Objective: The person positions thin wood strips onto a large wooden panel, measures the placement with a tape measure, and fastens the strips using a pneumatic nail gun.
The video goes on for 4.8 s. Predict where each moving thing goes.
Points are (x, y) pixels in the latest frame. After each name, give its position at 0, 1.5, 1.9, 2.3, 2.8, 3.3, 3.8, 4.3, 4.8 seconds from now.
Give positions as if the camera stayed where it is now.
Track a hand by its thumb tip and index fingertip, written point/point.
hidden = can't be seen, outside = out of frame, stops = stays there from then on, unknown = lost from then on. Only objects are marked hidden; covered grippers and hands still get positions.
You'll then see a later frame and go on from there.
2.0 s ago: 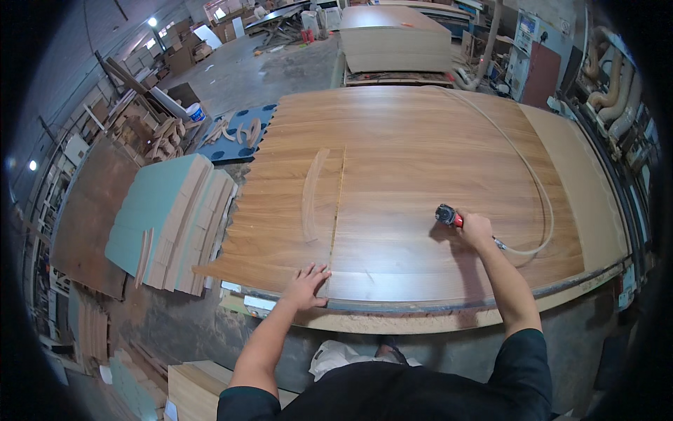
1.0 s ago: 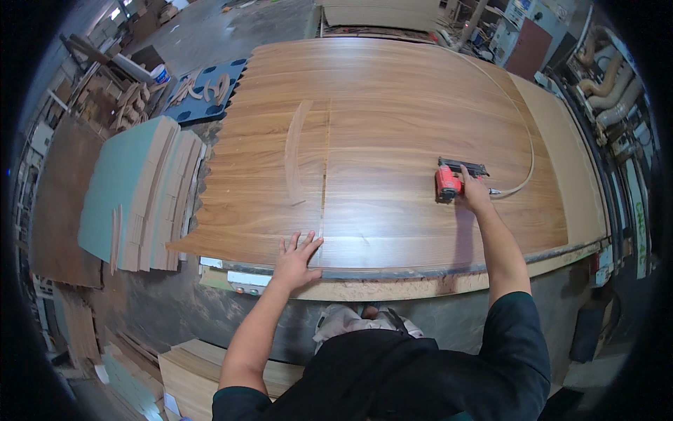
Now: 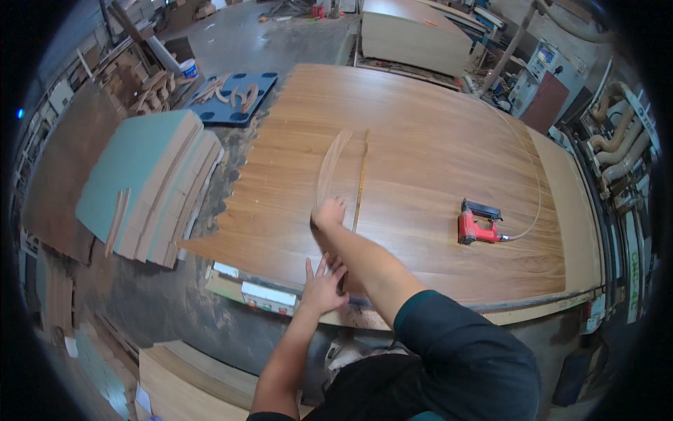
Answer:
curved wood-grain strip: (327, 172) (415, 287) (411, 287) (405, 287) (309, 301) (318, 305) (311, 284) (314, 278) (310, 278)
thin straight pale wood strip: (361, 187) (361, 187) (361, 187) (361, 187) (361, 187) (364, 193) (382, 181) stops
left hand: (346, 296)/(346, 264) (341, 289)/(323, 274) (343, 288)/(326, 277) (340, 286)/(321, 272) (316, 301)/(311, 290) (308, 300)/(307, 290) (313, 279)/(310, 282) (300, 277)/(295, 286) (296, 277)/(291, 284)
right hand: (310, 209)/(329, 201) (454, 295)/(450, 278) (452, 297)/(447, 279) (447, 297)/(445, 280) (359, 305)/(354, 287) (371, 267)/(369, 260) (388, 292)/(383, 268) (379, 283)/(375, 266) (375, 286)/(374, 267)

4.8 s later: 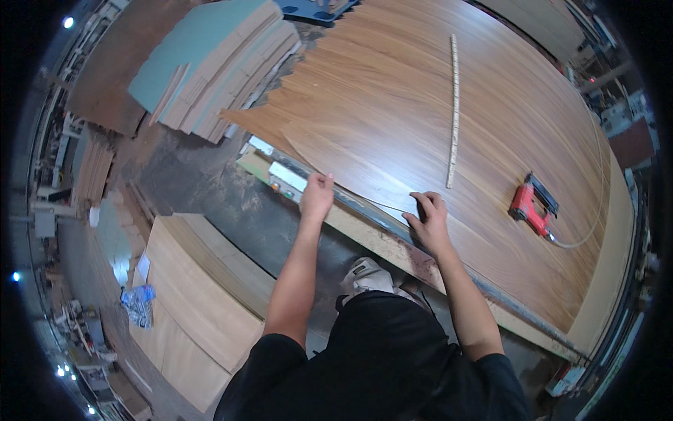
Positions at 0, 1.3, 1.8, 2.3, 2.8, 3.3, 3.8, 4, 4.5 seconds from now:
curved wood-grain strip: (343, 179) (343, 179) (344, 178) (347, 178) (348, 182) (348, 180) (350, 179) (350, 175) (438, 206)
left hand: (330, 175)/(323, 183) (338, 177)/(331, 185) (338, 176)/(332, 185) (342, 178)/(335, 186) (338, 177)/(331, 188) (409, 249)/(414, 229) (409, 252)/(419, 223) (405, 252)/(411, 231) (407, 250)/(423, 215)
right hand: (406, 216)/(414, 195) (413, 215)/(415, 194) (412, 215)/(415, 194) (416, 215)/(418, 195) (413, 221)/(424, 193) (421, 209)/(419, 191) (413, 205)/(417, 185) (391, 208)/(397, 184) (495, 246)/(500, 224)

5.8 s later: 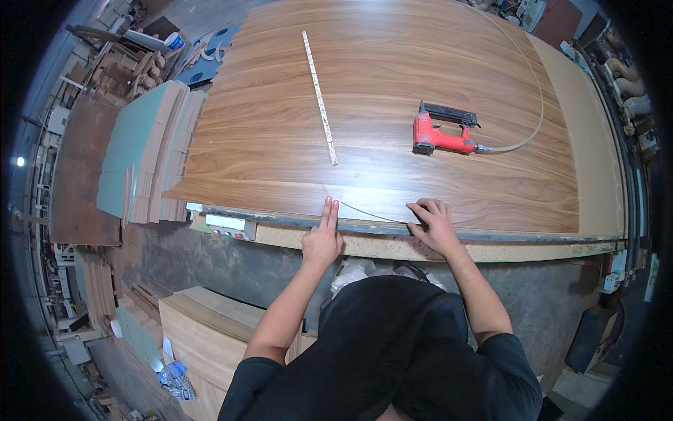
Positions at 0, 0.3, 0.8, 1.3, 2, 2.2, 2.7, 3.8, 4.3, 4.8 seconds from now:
curved wood-grain strip: (393, 209) (394, 210) (395, 212) (413, 211) (412, 210) (411, 210) (406, 208) (413, 208) stops
thin straight pale wood strip: (319, 96) (319, 96) (319, 96) (319, 96) (319, 96) (319, 96) (319, 94) (358, 132) (360, 134) (366, 135)
left hand: (335, 235)/(333, 200) (335, 235)/(334, 200) (336, 235)/(333, 200) (368, 242)/(375, 211) (366, 238)/(376, 208) (368, 236)/(371, 205) (341, 157)/(324, 150) (366, 220)/(355, 204) (367, 224)/(356, 208) (367, 226)/(355, 208)

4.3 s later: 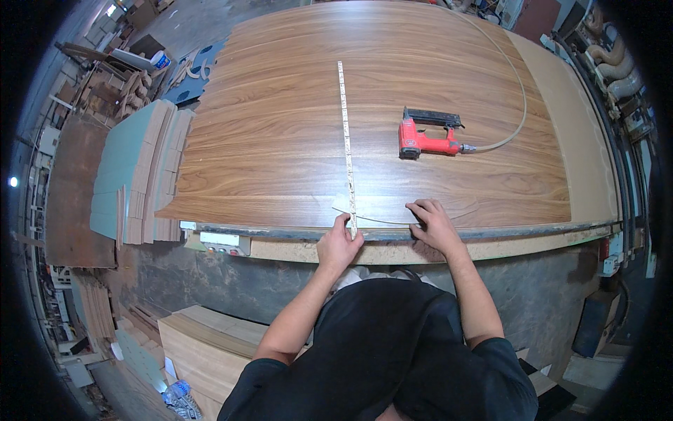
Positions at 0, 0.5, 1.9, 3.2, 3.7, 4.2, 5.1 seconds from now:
left hand: (359, 232)/(347, 217) (360, 234)/(347, 217) (360, 237)/(346, 240) (361, 233)/(349, 228) (361, 234)/(348, 227) (358, 236)/(344, 224) (355, 238)/(341, 224)
right hand: (414, 227)/(410, 205) (413, 227)/(410, 205) (414, 227)/(410, 205) (404, 228)/(403, 204) (403, 227)/(403, 205) (433, 254)/(436, 250) (435, 251)/(438, 249)

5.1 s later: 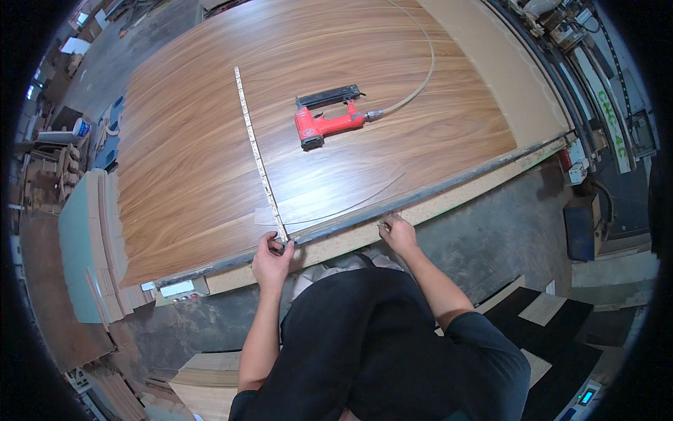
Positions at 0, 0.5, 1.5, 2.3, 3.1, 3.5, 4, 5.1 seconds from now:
curved wood-grain strip: (335, 205) (335, 205) (335, 205) (335, 205) (335, 205) (335, 205) (333, 203) (406, 170)
left hand: (292, 244)/(274, 235) (293, 244)/(274, 235) (293, 242)/(275, 232) (294, 243)/(275, 233) (296, 243)/(279, 236) (296, 243)/(279, 235) (295, 238)/(282, 237) (299, 244)/(285, 221)
right hand: (380, 226)/(384, 222) (394, 207)/(397, 202) (388, 199)/(391, 192) (399, 208)/(403, 202) (402, 206)/(405, 202) (395, 207)/(398, 203) (350, 213)/(348, 190) (400, 185)/(391, 164)

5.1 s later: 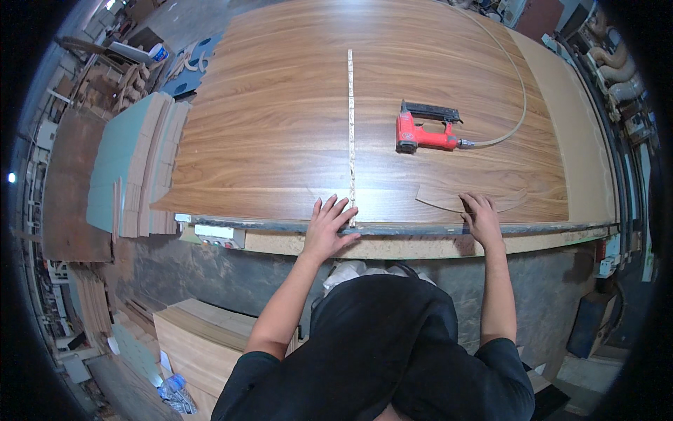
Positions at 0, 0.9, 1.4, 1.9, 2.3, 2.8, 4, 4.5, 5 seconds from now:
red pneumatic nail gun: (426, 127) (426, 127) (426, 127) (422, 128) (424, 129) (422, 131) (379, 190) (378, 192) (381, 172)
curved wood-grain strip: (473, 204) (381, 139) (267, 170) stops
right hand: (465, 215)/(464, 194) (383, 155)/(364, 138) (268, 191)/(257, 183) (443, 126)/(441, 109) (447, 147)/(442, 127) (435, 143)/(435, 116) (386, 199)/(394, 198) (381, 202)/(394, 201) (381, 180)/(392, 178)

